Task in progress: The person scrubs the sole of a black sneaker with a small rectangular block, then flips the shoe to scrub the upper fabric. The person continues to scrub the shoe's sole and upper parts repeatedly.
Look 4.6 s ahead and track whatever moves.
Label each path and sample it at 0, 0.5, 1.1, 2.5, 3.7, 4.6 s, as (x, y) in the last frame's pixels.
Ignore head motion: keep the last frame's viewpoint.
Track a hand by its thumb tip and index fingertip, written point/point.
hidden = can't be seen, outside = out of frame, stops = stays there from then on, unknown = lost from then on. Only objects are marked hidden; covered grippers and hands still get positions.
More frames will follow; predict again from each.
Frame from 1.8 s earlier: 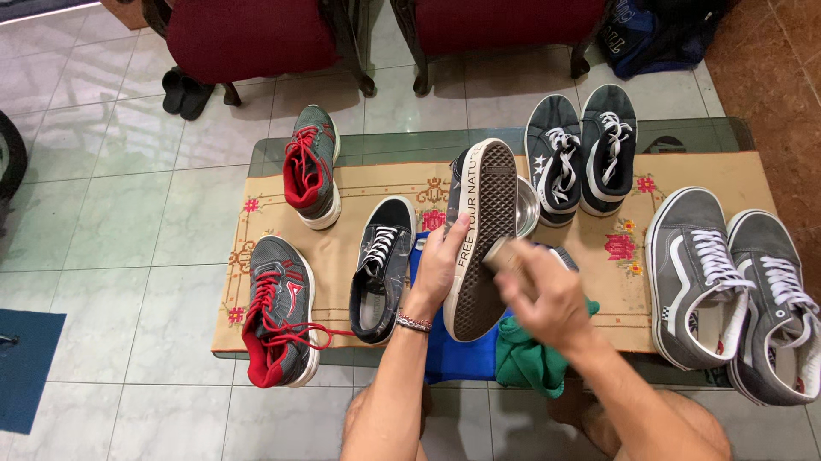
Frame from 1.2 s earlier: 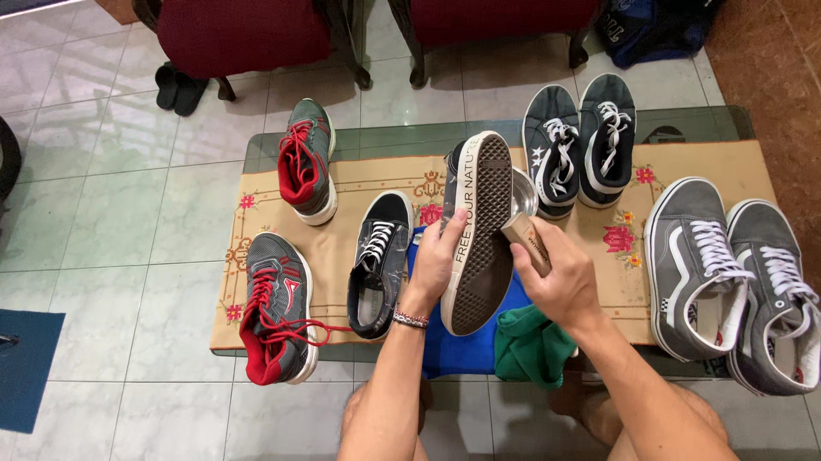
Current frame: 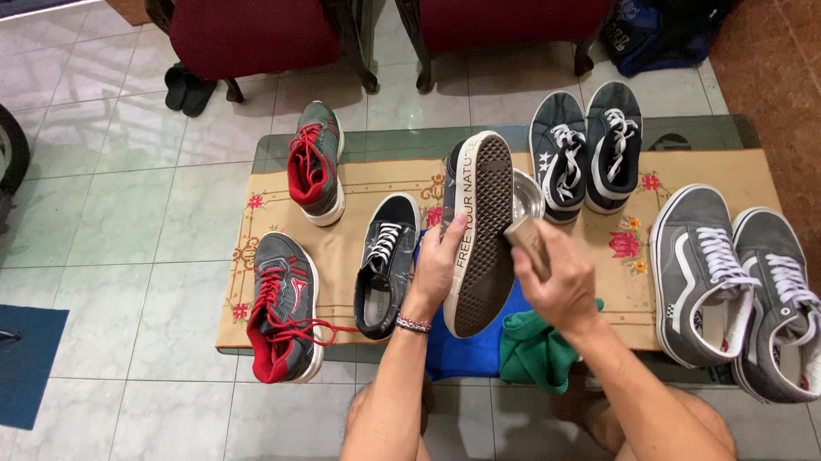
black sneaker with white laces: (478, 234) (487, 233) (506, 253) (491, 266) (479, 320) (455, 328)
wooden shoe brush: (527, 246) (504, 261) (552, 224) (524, 248) (593, 260) (516, 283)
left hand: (472, 212)/(478, 243) (477, 214)/(480, 245) (505, 235)/(497, 269) (470, 240)/(479, 279) (494, 340)/(471, 325) (475, 294)/(459, 298)
right hand: (513, 253)/(532, 222) (491, 276)/(508, 245) (543, 228)/(555, 210) (500, 266)/(528, 238) (588, 260)/(595, 250) (508, 303)/(517, 279)

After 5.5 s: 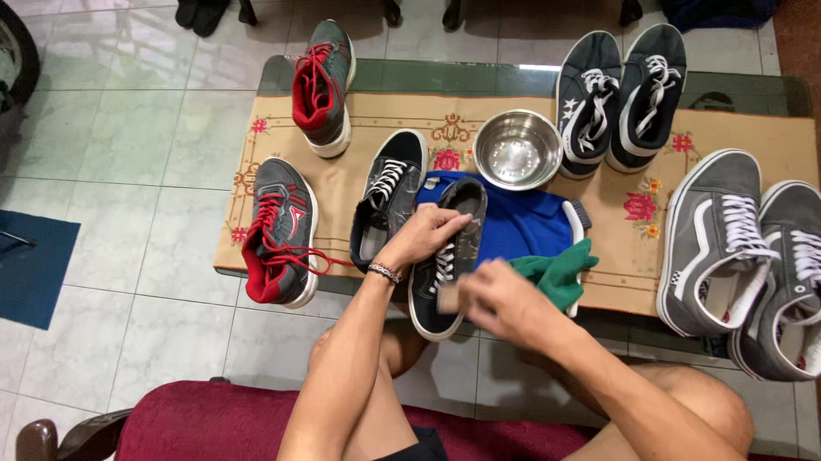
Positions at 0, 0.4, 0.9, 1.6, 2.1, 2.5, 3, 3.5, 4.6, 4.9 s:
wooden shoe brush: (455, 298) (462, 290) (496, 232) (472, 292) (469, 295) (476, 251) (471, 263) (489, 227) (486, 285) (489, 248)
left hand: (469, 220)/(452, 239) (463, 220)/(450, 236) (467, 216)/(453, 236) (463, 217)/(451, 235) (465, 218)/(452, 236) (467, 218)/(453, 237) (468, 220)/(451, 240) (464, 219)/(452, 237) (473, 222)/(471, 229) (467, 219)/(469, 225)
right hand: (467, 309)/(465, 296) (469, 307)/(463, 282) (496, 250)/(498, 223) (475, 306)/(473, 289) (471, 308)/(469, 292) (475, 264)/(475, 247) (480, 277)/(472, 257) (484, 249)/(491, 226) (476, 290)/(490, 290) (476, 248)/(486, 250)

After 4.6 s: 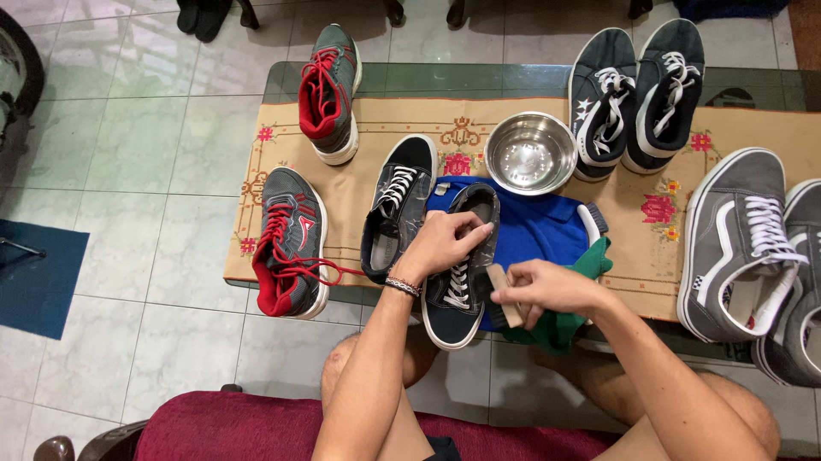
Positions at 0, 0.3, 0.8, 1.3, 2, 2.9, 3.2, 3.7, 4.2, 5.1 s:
wooden shoe brush: (502, 295) (504, 257) (500, 265) (495, 287) (506, 254) (505, 258) (503, 274) (505, 269) (509, 275) (487, 318)
left hand: (487, 231)/(485, 237) (480, 227)/(482, 233) (481, 228)/(483, 236) (480, 229)/(481, 236) (483, 229)/(483, 234) (485, 230)/(485, 235) (487, 230)/(487, 234) (489, 232)/(489, 233) (471, 208)/(467, 221) (477, 203)/(475, 198)
right hand: (492, 300)/(505, 299) (491, 258)/(501, 258) (488, 260)/(497, 262) (480, 291)/(484, 285) (494, 249)/(504, 256) (485, 263)/(500, 265) (493, 269)/(494, 268) (492, 295)/(511, 272) (503, 296)/(517, 275) (498, 348)/(501, 325)

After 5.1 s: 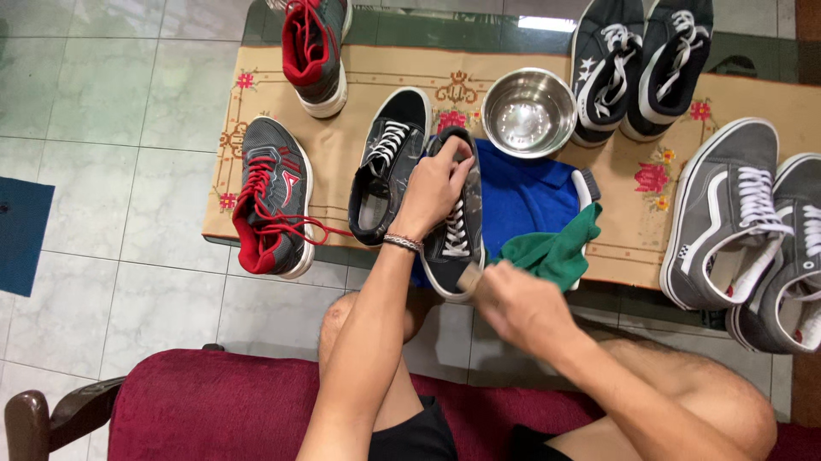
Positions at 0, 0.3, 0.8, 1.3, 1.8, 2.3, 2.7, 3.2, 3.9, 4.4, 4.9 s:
black sneaker with white laces: (455, 218) (455, 219) (459, 213) (458, 215) (455, 214) (455, 214) (458, 215) (468, 227) (444, 235) (469, 244) (465, 236)
wooden shoe brush: (475, 280) (491, 262) (451, 287) (437, 290) (472, 226) (434, 283) (473, 275) (582, 198) (588, 203) (567, 214) (557, 224)
left hand: (472, 162)/(469, 158) (494, 185)/(476, 175) (489, 205)/(486, 164) (487, 188)/(485, 168) (468, 165)/(485, 170) (465, 186)/(476, 165) (462, 194)/(464, 187) (454, 215)/(446, 209) (411, 227)/(400, 225) (433, 240)/(418, 251) (449, 252)/(445, 251)
right hand: (483, 310)/(488, 288) (487, 282)/(504, 267) (452, 311)/(463, 295) (444, 306)/(460, 289) (476, 244)/(482, 214) (447, 300)/(439, 270) (478, 290)/(473, 264) (589, 205)/(591, 185) (596, 207)/(597, 193) (569, 222)/(573, 208) (558, 231)/(559, 219)

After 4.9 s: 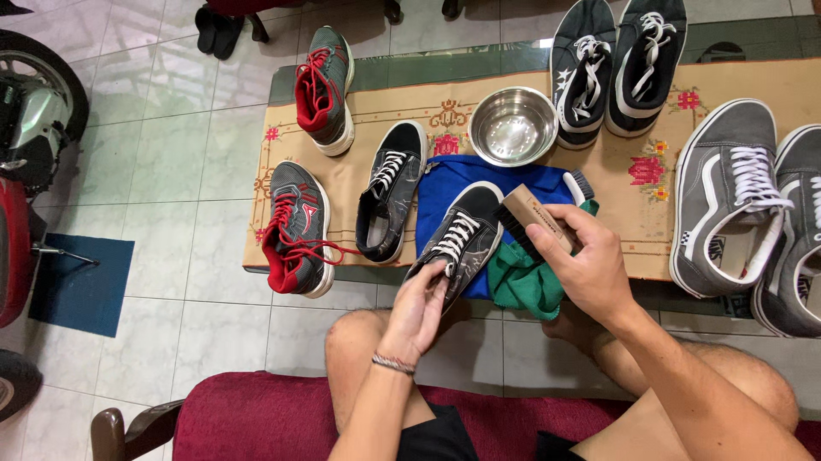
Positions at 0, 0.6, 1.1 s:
wooden shoe brush: (531, 220) (510, 219) (491, 206)
left hand: (444, 259)/(442, 259) (445, 219)/(465, 221) (436, 211)/(470, 214)
right hand: (530, 226)/(534, 216) (506, 227)/(511, 217) (490, 225)/(504, 212)

